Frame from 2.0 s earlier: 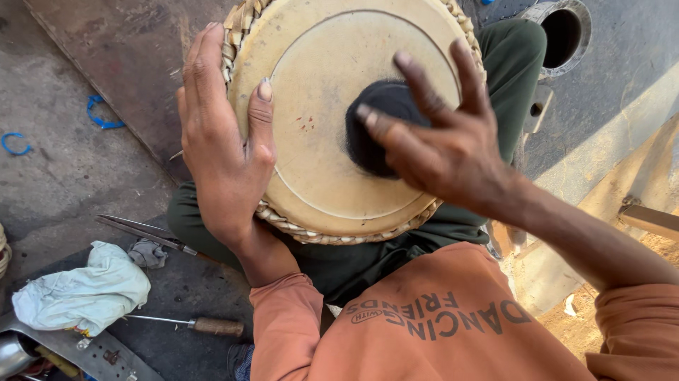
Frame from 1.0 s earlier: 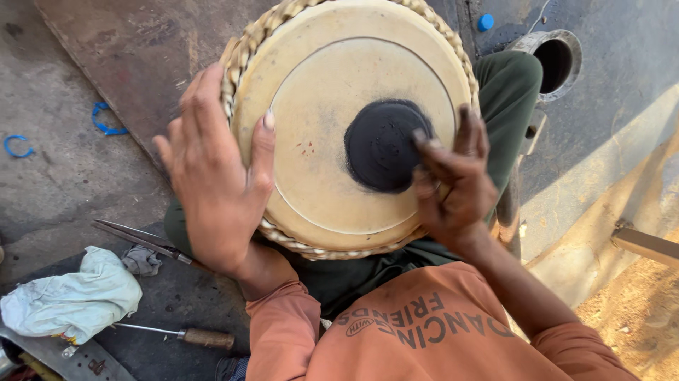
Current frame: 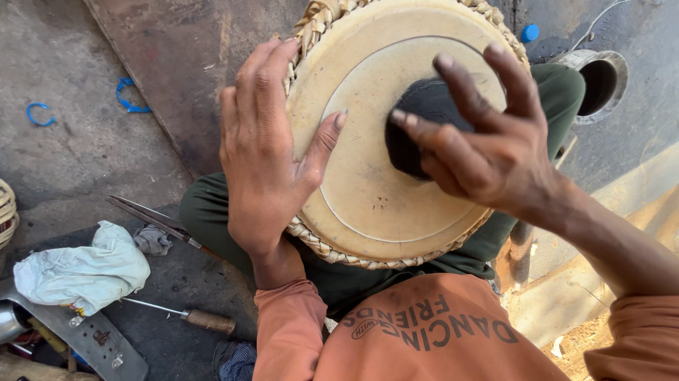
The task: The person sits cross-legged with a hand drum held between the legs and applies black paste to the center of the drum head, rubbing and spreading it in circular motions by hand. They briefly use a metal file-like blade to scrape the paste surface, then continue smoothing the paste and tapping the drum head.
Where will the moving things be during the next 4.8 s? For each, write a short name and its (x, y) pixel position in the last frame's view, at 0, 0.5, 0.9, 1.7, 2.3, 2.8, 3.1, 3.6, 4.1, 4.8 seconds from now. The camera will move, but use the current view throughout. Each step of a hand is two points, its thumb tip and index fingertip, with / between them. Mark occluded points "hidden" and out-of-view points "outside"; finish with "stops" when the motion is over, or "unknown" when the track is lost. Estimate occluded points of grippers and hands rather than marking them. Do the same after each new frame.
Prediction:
hand drum with braided rim: (401, 129) (399, 133) (410, 127) (404, 129) (401, 130) (376, 131) (392, 140) (389, 136) stops
left hand: (339, 112)/(288, 51) (333, 116)/(286, 54) (336, 117)/(285, 58) (341, 116)/(293, 57) (330, 119)/(277, 64) (289, 150)/(234, 136) (321, 106)/(266, 45) (331, 94)/(286, 34) (332, 98)/(286, 78) (330, 95)/(281, 80)
right hand: (442, 147)/(421, 129) (449, 182)/(440, 171) (453, 137)/(443, 110) (450, 132)/(450, 115) (435, 147)/(422, 129) (474, 113)/(476, 94) (450, 120)/(422, 110) (424, 161)/(400, 156) (435, 137)/(416, 116) (443, 121)/(431, 104)

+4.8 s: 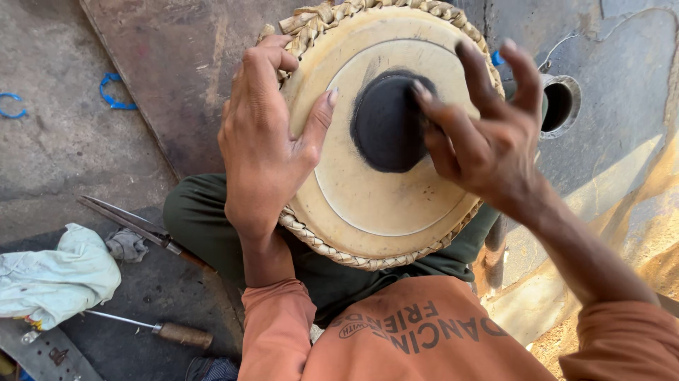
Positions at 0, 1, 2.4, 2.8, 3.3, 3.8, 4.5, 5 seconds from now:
left hand: (330, 93)/(286, 75) (329, 95)/(287, 44) (328, 92)/(288, 71) (325, 93)/(285, 75) (327, 96)/(292, 93) (320, 107)/(279, 101) (324, 93)/(277, 52) (314, 83)/(275, 22)
right hand: (431, 125)/(421, 109) (422, 174)/(407, 159) (405, 117)/(388, 102) (414, 168)/(408, 155) (397, 126)/(377, 114) (457, 141)/(465, 127) (413, 166)/(393, 145) (388, 149)/(375, 138)

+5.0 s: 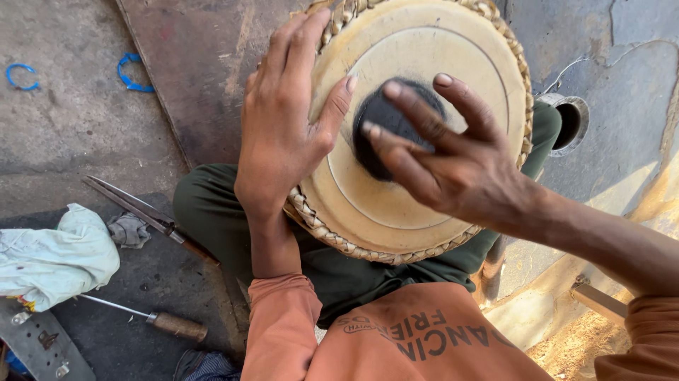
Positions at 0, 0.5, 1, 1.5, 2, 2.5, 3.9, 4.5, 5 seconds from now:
left hand: (344, 82)/(315, 17) (357, 92)/(335, 31) (364, 93)/(338, 25) (348, 120)/(292, 42) (359, 91)/(336, 19) (360, 83)/(337, 15) (361, 98)/(330, 39) (360, 98)/(329, 39) (361, 87)/(331, 34)
right hand: (408, 153)/(397, 141) (426, 184)/(407, 167) (431, 131)/(421, 108) (452, 171)/(441, 162) (414, 179)/(407, 173) (428, 189)/(406, 175) (450, 161)/(448, 149) (419, 178)/(411, 167) (425, 158)/(417, 142)

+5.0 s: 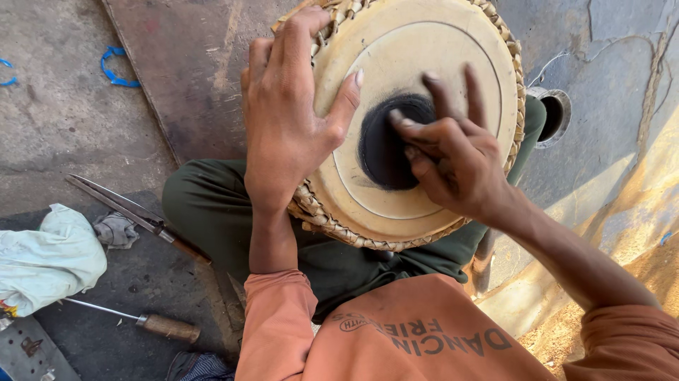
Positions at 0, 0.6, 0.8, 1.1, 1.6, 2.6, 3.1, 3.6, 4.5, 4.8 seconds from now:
left hand: (352, 77)/(321, 23) (350, 76)/(318, 21) (353, 77)/(318, 44) (351, 80)/(314, 45) (352, 86)/(318, 46) (350, 81)/(324, 43) stops
right hand: (417, 149)/(408, 132) (417, 183)/(404, 172) (413, 154)/(407, 144) (437, 172)/(423, 162) (428, 144)/(416, 131) (436, 182)/(430, 174) (450, 179)/(446, 176) (422, 174)/(398, 152) (429, 195)/(419, 183) (405, 174)/(400, 167)

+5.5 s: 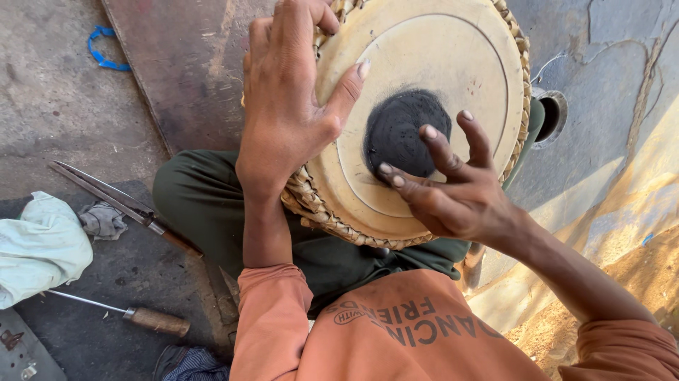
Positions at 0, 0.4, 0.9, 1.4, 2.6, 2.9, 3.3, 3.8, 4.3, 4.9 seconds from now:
hand drum with braided rim: (407, 113) (407, 112) (408, 113) (408, 112) (417, 116) (420, 113) (419, 114) (417, 114) (415, 115) (413, 131)
left hand: (354, 72)/(328, 37) (356, 72)/(331, 31) (353, 68)/(325, 34) (359, 72)/(329, 33) (362, 73)/(317, 7) (371, 78)/(335, 18) (371, 79)/(340, 23) (367, 74)/(336, 16) (360, 75)/(332, 5) (357, 117)/(330, 46)
right hand: (413, 181)/(396, 177) (434, 147)/(424, 128) (416, 175)/(398, 166) (436, 177)/(433, 163) (443, 192)/(437, 190) (419, 204)/(411, 193) (433, 174)/(430, 162) (421, 199)/(406, 195) (459, 175)/(463, 164) (446, 269)/(448, 224)

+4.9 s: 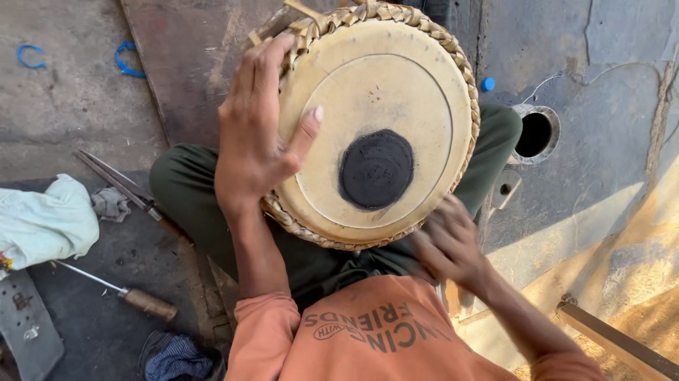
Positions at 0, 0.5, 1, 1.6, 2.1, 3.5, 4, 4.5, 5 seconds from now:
hand drum with braided rim: (366, 126) (362, 160) (366, 136) (366, 92) (357, 95) (348, 105) (349, 104) stops
left hand: (317, 112)/(285, 47) (323, 155)/(271, 96) (327, 102)/(285, 32) (328, 40)/outside (301, 58)/(265, 10) (286, 67)/(252, 25) (284, 65)/(250, 20) (282, 61)/(245, 20) (310, 8)/outside
right hand: (410, 267)/(410, 221) (409, 283)/(417, 248) (431, 190)/(475, 155) (448, 99)/(501, 57) (430, 152)/(502, 99) (418, 112)/(459, 78) (397, 185)/(401, 126) (375, 149)/(405, 88) (375, 173)/(359, 147)

